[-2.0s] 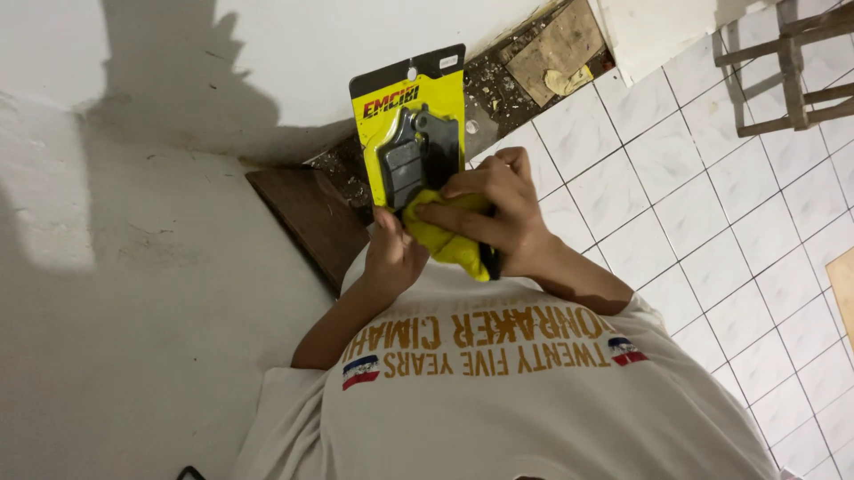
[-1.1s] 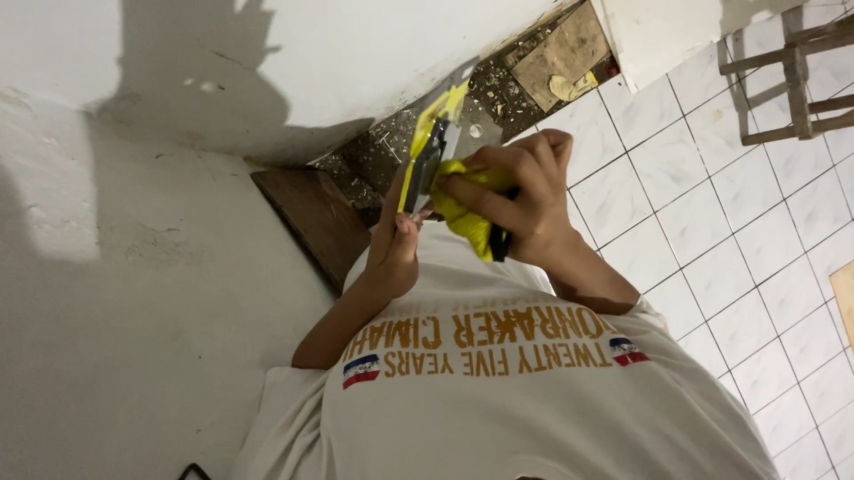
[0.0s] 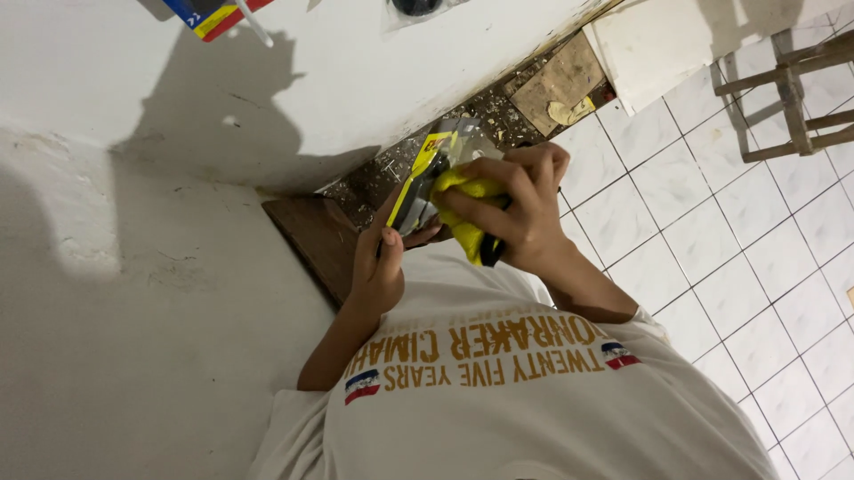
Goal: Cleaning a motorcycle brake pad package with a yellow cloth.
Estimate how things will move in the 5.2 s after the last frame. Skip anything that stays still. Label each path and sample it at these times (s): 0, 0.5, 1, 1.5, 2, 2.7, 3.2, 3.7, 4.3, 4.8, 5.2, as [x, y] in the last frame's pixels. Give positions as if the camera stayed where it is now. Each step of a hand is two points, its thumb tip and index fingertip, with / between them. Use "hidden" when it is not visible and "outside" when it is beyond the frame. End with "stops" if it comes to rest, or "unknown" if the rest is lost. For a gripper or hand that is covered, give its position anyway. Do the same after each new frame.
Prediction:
yellow brake pad package: [430, 180] [430, 176] [426, 181] [432, 179] [438, 180] [437, 190] [430, 189] [426, 186] [437, 195] stops
yellow cloth with black trim: [471, 213] [476, 195] [464, 217] [475, 207] [481, 195] [476, 211] [491, 200] [477, 224] [505, 196] [497, 208] [501, 220]
left hand: [391, 233]/[410, 183] [389, 222]/[411, 180] [382, 232]/[403, 183] [393, 227]/[411, 181] [395, 222]/[414, 181] [397, 243]/[414, 193] [367, 241]/[418, 196] [370, 233]/[418, 195] [405, 243]/[400, 214] [370, 238]/[418, 202] [365, 232]/[416, 200]
right hand: [451, 215]/[441, 192] [449, 201]/[442, 177] [432, 233]/[436, 196] [450, 213]/[446, 195] [450, 201]/[450, 176] [445, 218]/[453, 182] [472, 213]/[474, 163] [453, 231]/[459, 199] [472, 222]/[480, 171] [479, 227]/[475, 179] [471, 227]/[473, 194]

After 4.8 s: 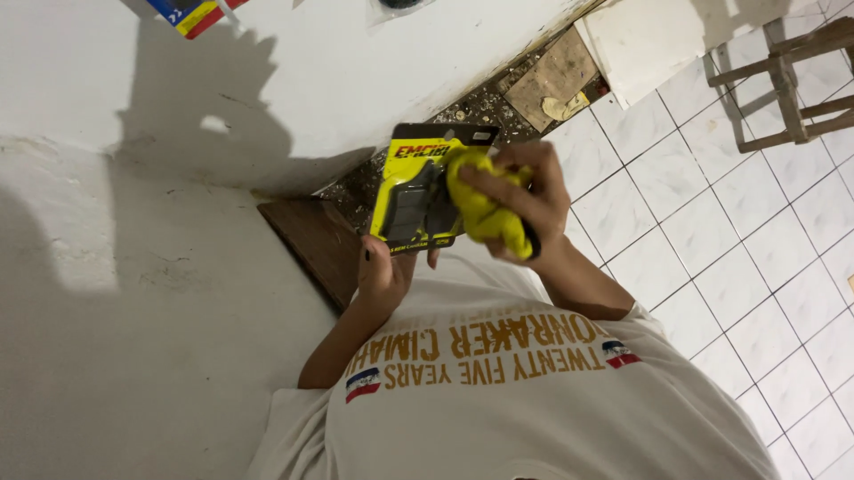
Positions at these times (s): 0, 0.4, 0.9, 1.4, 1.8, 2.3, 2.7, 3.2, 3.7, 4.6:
yellow brake pad package: [427, 188] [429, 187] [407, 172] [430, 167] [424, 167] [436, 174] [419, 171] [423, 174] [423, 174] [429, 168]
yellow cloth with black trim: [491, 203] [495, 215] [468, 244] [507, 190] [498, 200] [512, 184] [503, 203] [510, 190] [508, 195] [489, 203]
left hand: [365, 236]/[412, 199] [360, 231]/[410, 197] [349, 226]/[394, 190] [381, 220]/[401, 207] [384, 211]/[405, 183] [391, 216]/[407, 179] [368, 218]/[383, 190] [369, 217]/[385, 186] [375, 224]/[388, 200] [386, 219]/[395, 175]
right hand: [473, 223]/[469, 175] [465, 223]/[466, 190] [455, 260]/[444, 224] [482, 214]/[482, 166] [473, 217]/[471, 176] [494, 219]/[490, 159] [484, 226]/[480, 184] [490, 213]/[486, 167] [488, 224]/[483, 173] [464, 213]/[472, 180]

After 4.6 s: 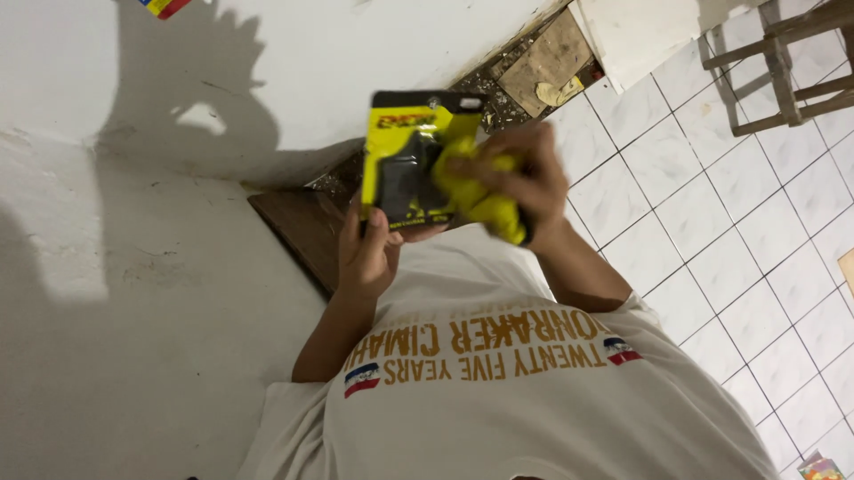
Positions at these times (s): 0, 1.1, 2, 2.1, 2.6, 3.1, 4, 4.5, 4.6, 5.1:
yellow brake pad package: [419, 160] [436, 168] [432, 167] [435, 166] [434, 163] [438, 167] [443, 179] [447, 174] [451, 170] [410, 142]
yellow cloth with black trim: [480, 195] [482, 185] [441, 251] [446, 238] [435, 250] [441, 237] [426, 255] [430, 238] [432, 241] [446, 232]
left hand: [376, 213]/[385, 168] [392, 217]/[408, 174] [388, 210]/[399, 175] [390, 211]/[402, 174] [385, 214]/[402, 176] [392, 219]/[418, 176] [341, 211]/[416, 176] [365, 208]/[411, 172] [392, 203]/[410, 169] [338, 187]/[357, 140]
right hand: [456, 205]/[463, 171] [449, 200]/[461, 163] [415, 250]/[413, 232] [417, 241]/[418, 219] [410, 251]/[406, 234] [424, 239]/[422, 214] [417, 255]/[399, 240] [423, 244]/[402, 224] [426, 240]/[405, 218] [442, 242]/[422, 217]

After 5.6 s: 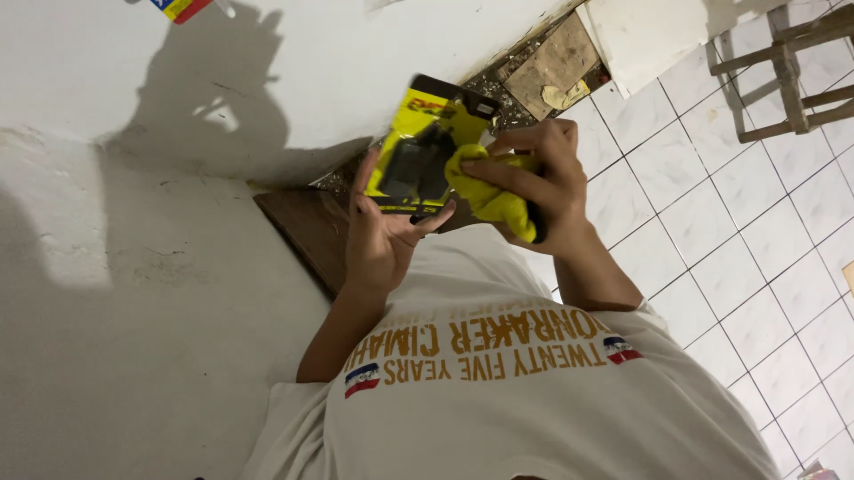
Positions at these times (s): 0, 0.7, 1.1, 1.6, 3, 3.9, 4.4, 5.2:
yellow brake pad package: [426, 148] [446, 178] [438, 174] [423, 160] [458, 161] [443, 175] stops
yellow cloth with black trim: [494, 193] [500, 154] [505, 144] [505, 167] [490, 228] [527, 155] [492, 168] [455, 204]
left hand: [358, 202]/[377, 150] [390, 218]/[411, 179] [384, 219]/[404, 179] [357, 211]/[386, 159] [467, 234]/[477, 206] [403, 198]/[436, 165] [421, 221]/[415, 174] [437, 227]/[431, 187]
right hand: [468, 215]/[468, 164] [469, 177]/[480, 124] [478, 167]/[488, 107] [483, 172]/[492, 127] [516, 168]/[457, 159] [511, 143]/[517, 90] [473, 186]/[476, 138] [441, 231]/[441, 170]

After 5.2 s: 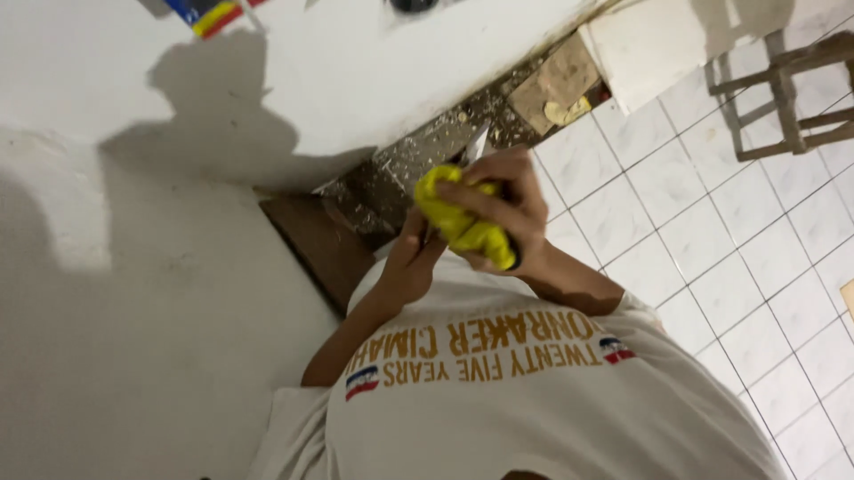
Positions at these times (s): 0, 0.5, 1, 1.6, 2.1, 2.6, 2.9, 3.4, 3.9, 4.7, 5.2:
yellow brake pad package: [451, 187] [407, 172] [422, 235] [390, 207] [420, 206] [421, 219] [429, 187] [448, 174] [489, 151] [474, 166] [471, 171]
yellow cloth with black trim: [464, 216] [487, 190] [476, 185] [444, 187] [463, 160] [452, 160] [437, 130] [383, 150] [394, 180] [486, 198] [484, 199]
left hand: [443, 238]/[438, 198] [409, 209]/[403, 181] [392, 232]/[416, 197] [364, 207]/[389, 184] [389, 205]/[414, 188] [391, 212]/[411, 203] [418, 215]/[424, 203] [413, 204]/[392, 171] [389, 211]/[357, 189] [471, 223]/[489, 192] [470, 225]/[490, 201]
right hand: [449, 242]/[451, 182] [497, 153]/[487, 134] [492, 160]/[482, 146] [476, 147]/[503, 102] [462, 193]/[447, 166] [463, 176]/[453, 175] [470, 170]/[468, 136] [472, 172]/[459, 154] [551, 133]/[480, 127] [536, 146]/[458, 145] [536, 146]/[461, 146]

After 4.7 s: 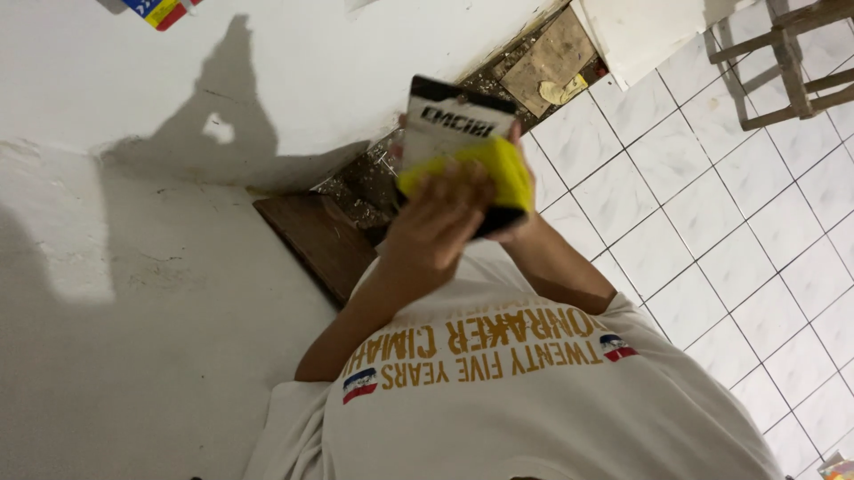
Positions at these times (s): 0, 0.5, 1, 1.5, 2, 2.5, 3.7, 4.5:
yellow brake pad package: [455, 151] [453, 156] [439, 175] [434, 193] [431, 188] [434, 181] [427, 190] [439, 165]
yellow cloth with black trim: [470, 184] [468, 184] [409, 145] [428, 158] [400, 144] [404, 144] [418, 151] [455, 181]
left hand: [455, 210]/[472, 177] [455, 212]/[474, 186] [417, 188]/[412, 146] [430, 193]/[445, 154] [417, 183]/[428, 149] [414, 186]/[431, 147] [426, 190]/[445, 149] [445, 211]/[474, 171]
right hand: [518, 126]/[438, 130] [519, 125]/[441, 131] [508, 140]/[420, 144] [482, 153]/[421, 148] [495, 137]/[412, 151] [496, 135]/[419, 145] [475, 152]/[418, 141] [515, 176]/[468, 102]

